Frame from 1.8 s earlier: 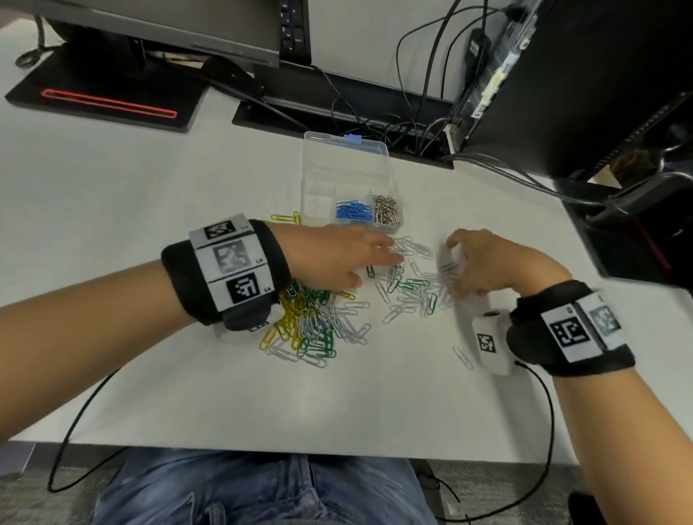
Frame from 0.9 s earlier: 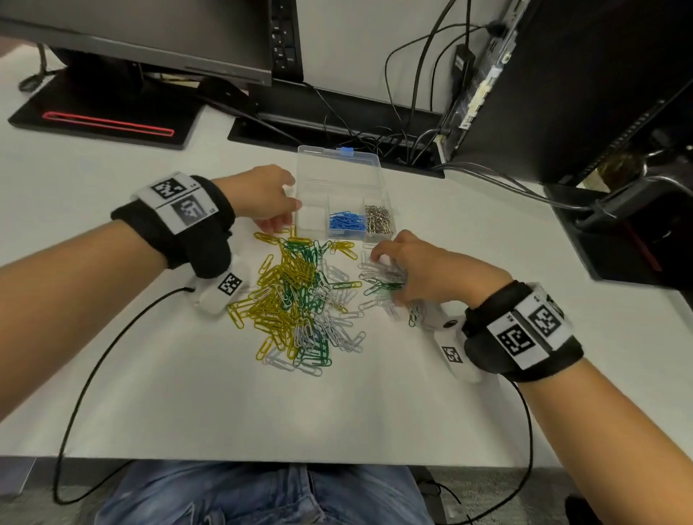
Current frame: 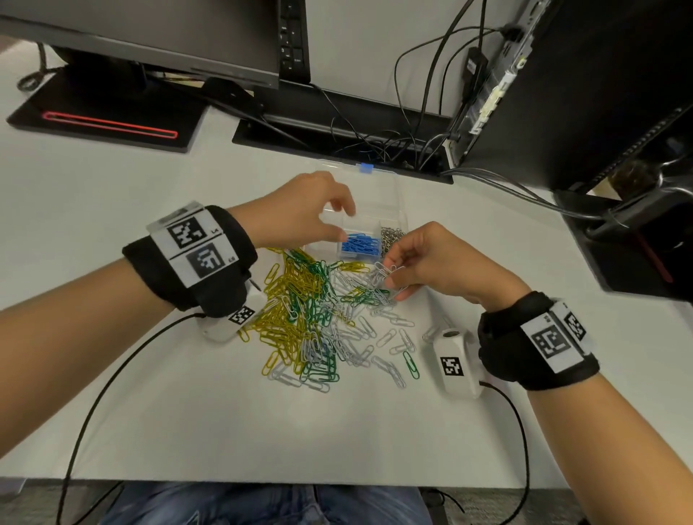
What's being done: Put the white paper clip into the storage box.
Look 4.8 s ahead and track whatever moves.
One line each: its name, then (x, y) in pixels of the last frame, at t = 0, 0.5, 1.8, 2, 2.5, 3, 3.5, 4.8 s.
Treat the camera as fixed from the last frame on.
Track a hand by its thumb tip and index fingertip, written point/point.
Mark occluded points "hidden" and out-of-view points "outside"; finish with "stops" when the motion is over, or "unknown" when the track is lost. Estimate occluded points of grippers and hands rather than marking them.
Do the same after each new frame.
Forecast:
pile of mixed paper clips: (319, 316) (319, 316) (317, 332) (317, 331) (317, 327) (308, 321) (306, 329) (305, 320)
bunch of white paper clips: (381, 277) (354, 224) (322, 236) hidden hidden hidden hidden hidden
bunch of white paper clips: hidden hidden (379, 311) (376, 307) (371, 231) (321, 237) (321, 237) hidden
left hand: (349, 239)/(355, 213) (307, 241)/(305, 211) (343, 318)/(364, 303) (347, 300)/(355, 284) (329, 316)/(353, 292) (289, 293)/(318, 261) (295, 311)/(321, 283) (285, 304)/(290, 290)
right hand: (385, 285)/(381, 274) (353, 232)/(357, 225) (384, 326)/(377, 303) (389, 312)/(386, 310) (374, 242)/(381, 240) (343, 211)/(346, 205) (362, 314)/(345, 300) (342, 224)/(347, 216)

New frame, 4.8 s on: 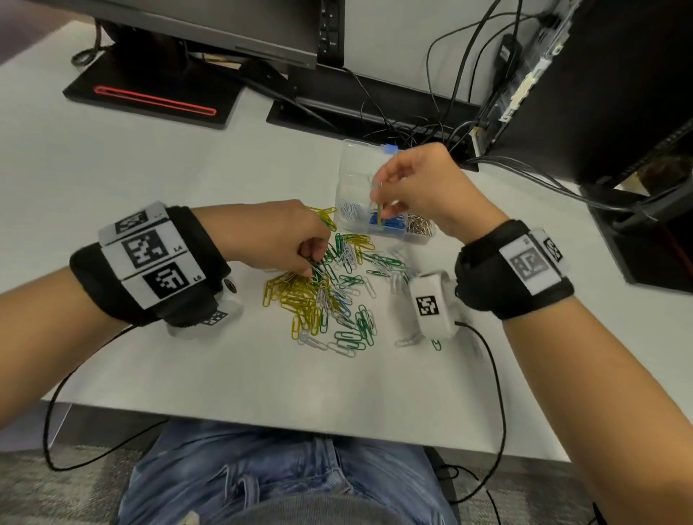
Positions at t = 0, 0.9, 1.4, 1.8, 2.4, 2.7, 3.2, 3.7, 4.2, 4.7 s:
yellow paper clip: (380, 213) hidden hidden hidden hidden hidden hidden hidden hidden (352, 215)
left hand: (316, 271)/(321, 259) (320, 241)/(318, 228) (346, 195)/(337, 169) (343, 201)/(339, 170) stops
right hand: (374, 198)/(379, 191) (365, 227)/(357, 212) (366, 225)/(354, 223) (366, 227)/(365, 228) (382, 189)/(374, 198) (366, 209)/(353, 214) (343, 208)/(351, 207) (359, 205)/(355, 213) (357, 212)/(351, 218) (357, 211)/(357, 217)

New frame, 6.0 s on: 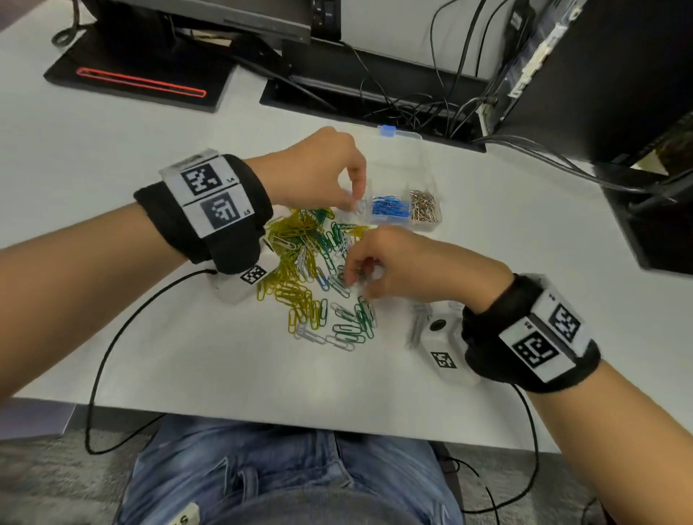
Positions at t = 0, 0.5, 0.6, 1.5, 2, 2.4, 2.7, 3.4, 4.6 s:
pile of mixed paper clips: (315, 274) (314, 289) (314, 287) (324, 282) (321, 285) (326, 284) (326, 285) (331, 287) (334, 269)
bunch of white paper clips: hidden hidden hidden (407, 268) (401, 264) (419, 279) (411, 277) (416, 245) (353, 201)
left hand: (360, 207)/(359, 197) (319, 276)/(326, 271) (322, 269)/(325, 269) (319, 265)/(332, 241) (327, 271)/(359, 250) (345, 279)/(382, 241) (345, 280)/(366, 254) (350, 286)/(387, 271) (351, 325)/(377, 295)
right hand: (363, 294)/(349, 287) (355, 274)/(352, 270) (360, 257)/(356, 257) (398, 189)/(389, 183) (394, 278)/(368, 254) (420, 328)/(421, 257) (399, 319)/(415, 254) (419, 249)/(414, 242) (425, 293)/(418, 277)

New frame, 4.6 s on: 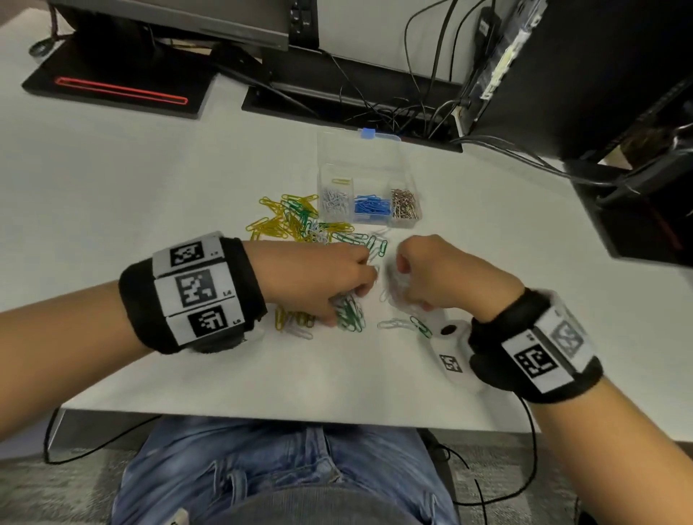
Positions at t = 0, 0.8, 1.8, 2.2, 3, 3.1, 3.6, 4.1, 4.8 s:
pile of mixed paper clips: (319, 265) (319, 272) (303, 258) (304, 262) (301, 270) stops
bunch of white paper clips: (394, 284) (377, 266) (343, 182) (332, 200) hidden hidden hidden hidden hidden
left hand: (338, 320)/(362, 290) (330, 266)/(330, 243) (297, 275)/(333, 233) (309, 280)/(344, 244) (305, 279)/(316, 277) (304, 274)/(308, 279) (302, 298)/(316, 294) (303, 250)/(300, 244) (336, 185)/(325, 185)
right hand: (408, 286)/(402, 272) (390, 284)/(355, 254) (343, 188)/(347, 181) (358, 248)/(340, 237) (381, 252)/(376, 262) (381, 249)/(376, 256) (347, 189)/(340, 180) (342, 269)/(321, 272) (344, 234)/(342, 238)

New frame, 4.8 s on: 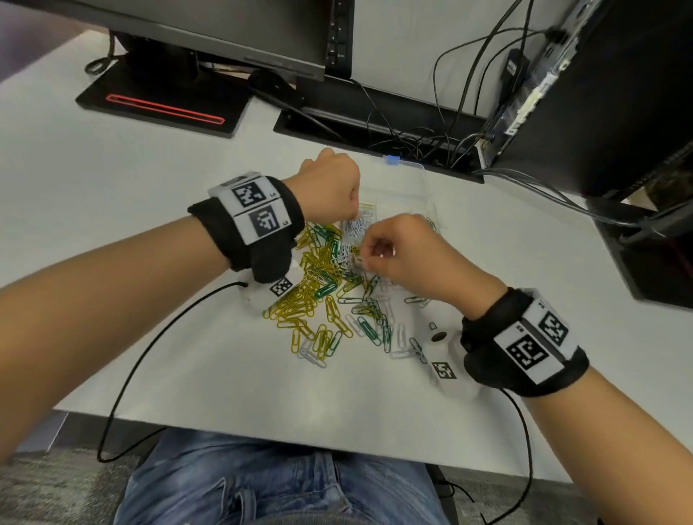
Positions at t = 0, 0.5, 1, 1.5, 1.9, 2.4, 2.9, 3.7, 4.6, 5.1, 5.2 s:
clear plastic storage box: (389, 207) (389, 207) (389, 207) (389, 207) (389, 207) (389, 207) (389, 207) (389, 207) (389, 200) (400, 198) (399, 198)
white paper clip: hidden hidden hidden (306, 235) (331, 233) hidden hidden hidden hidden hidden hidden
white paper clip: hidden hidden hidden hidden hidden (298, 208) (292, 209) (341, 175) hidden hidden hidden
left hand: (360, 210)/(349, 210) (303, 279)/(288, 260) (299, 278)/(289, 270) (309, 245)/(306, 241) (322, 249)/(324, 242) (280, 274)/(284, 260) (277, 272)/(274, 271) (305, 219)/(304, 219) (337, 217)/(339, 209) (340, 219)/(338, 208) (339, 212)/(334, 208)
right hand: (366, 259)/(364, 263) (340, 248)/(330, 245) (360, 259)/(355, 268) (369, 204)/(368, 205) (338, 229)/(338, 221) (339, 189)/(336, 188) (306, 209)/(293, 205) (347, 184)/(351, 184) (403, 247)/(403, 199) (411, 244)/(413, 197) (413, 243)/(412, 199)

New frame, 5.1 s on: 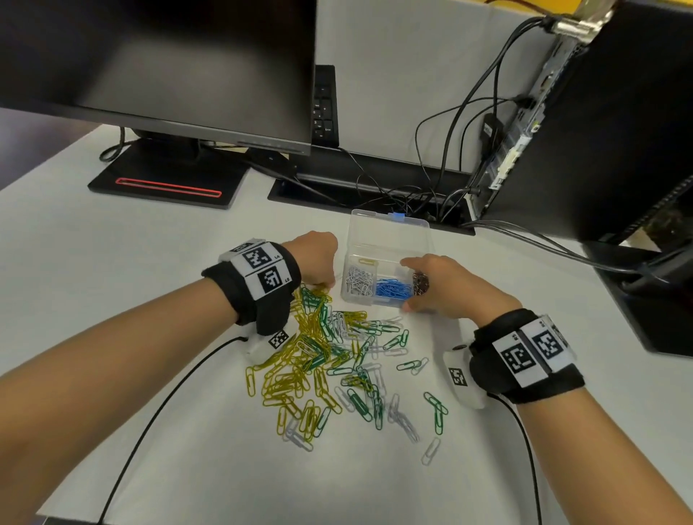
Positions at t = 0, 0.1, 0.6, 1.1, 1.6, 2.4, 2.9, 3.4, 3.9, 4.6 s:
pile of mixed paper clips: (323, 365) (323, 365) (323, 365) (329, 369) (340, 367) (330, 367) (330, 367) (332, 366) (329, 365) (328, 370)
left hand: (330, 283)/(326, 274) (329, 276)/(324, 273) (366, 294)/(360, 274) (335, 383)/(359, 328) (346, 390)/(355, 345) (343, 376)/(337, 372) (330, 338)/(333, 338) (326, 381)/(360, 361) (336, 359)/(366, 338) (352, 331)/(353, 333)
right hand: (401, 305)/(401, 257) (403, 305)/(401, 258) (401, 307)/(403, 256) (443, 451)/(438, 383) (389, 405)/(402, 369) (410, 366)/(402, 375) (387, 271)/(388, 273) (394, 325)/(373, 308) (401, 348)/(368, 325) (380, 351)/(377, 347)

